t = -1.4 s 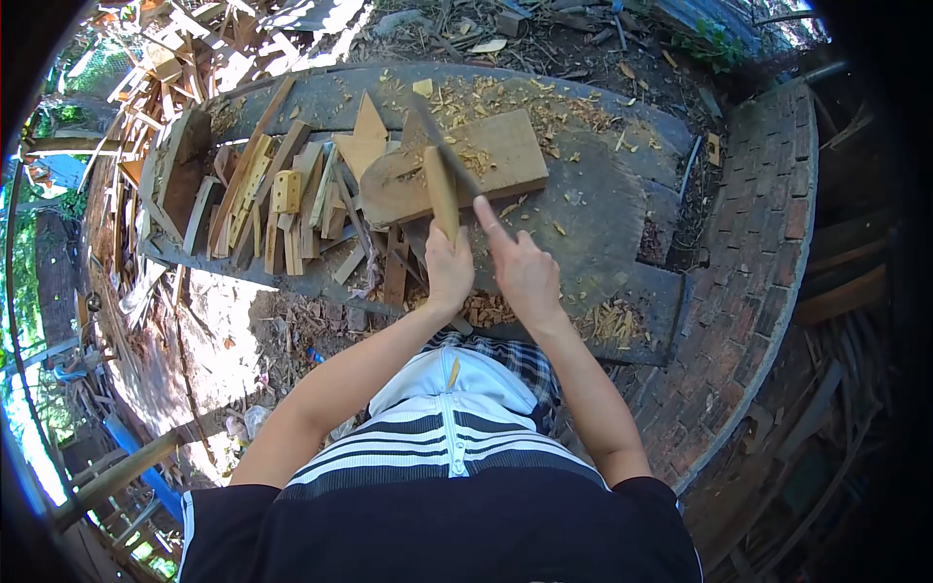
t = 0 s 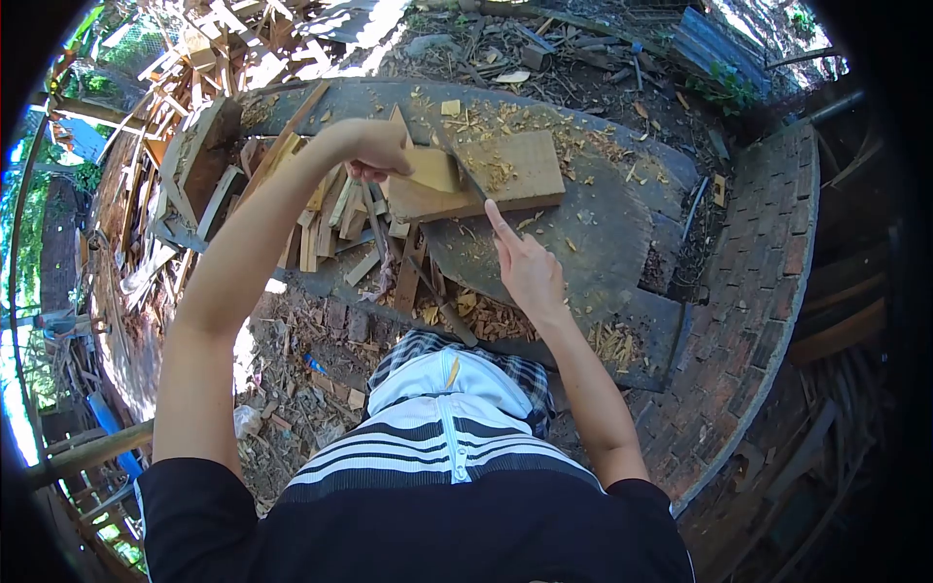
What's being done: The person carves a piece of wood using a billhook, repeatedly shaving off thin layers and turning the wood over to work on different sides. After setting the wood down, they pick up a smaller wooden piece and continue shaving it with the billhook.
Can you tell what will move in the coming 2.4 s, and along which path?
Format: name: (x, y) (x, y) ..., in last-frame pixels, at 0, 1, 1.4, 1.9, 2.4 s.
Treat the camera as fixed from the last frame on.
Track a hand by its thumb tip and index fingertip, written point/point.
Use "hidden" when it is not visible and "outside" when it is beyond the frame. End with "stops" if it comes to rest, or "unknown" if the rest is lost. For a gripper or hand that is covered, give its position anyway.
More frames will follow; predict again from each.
pale yellow wood piece: (427, 168) (441, 163) (447, 161) (448, 163) (430, 170)
left hand: (403, 170)/(383, 175) (434, 190)/(409, 183) (442, 190)/(419, 186) (439, 193)/(415, 188) (426, 201)/(400, 177)
right hand: (502, 246)/(492, 204) (507, 253)/(505, 206) (506, 259)/(503, 215) (519, 257)/(508, 217) (519, 246)/(513, 204)

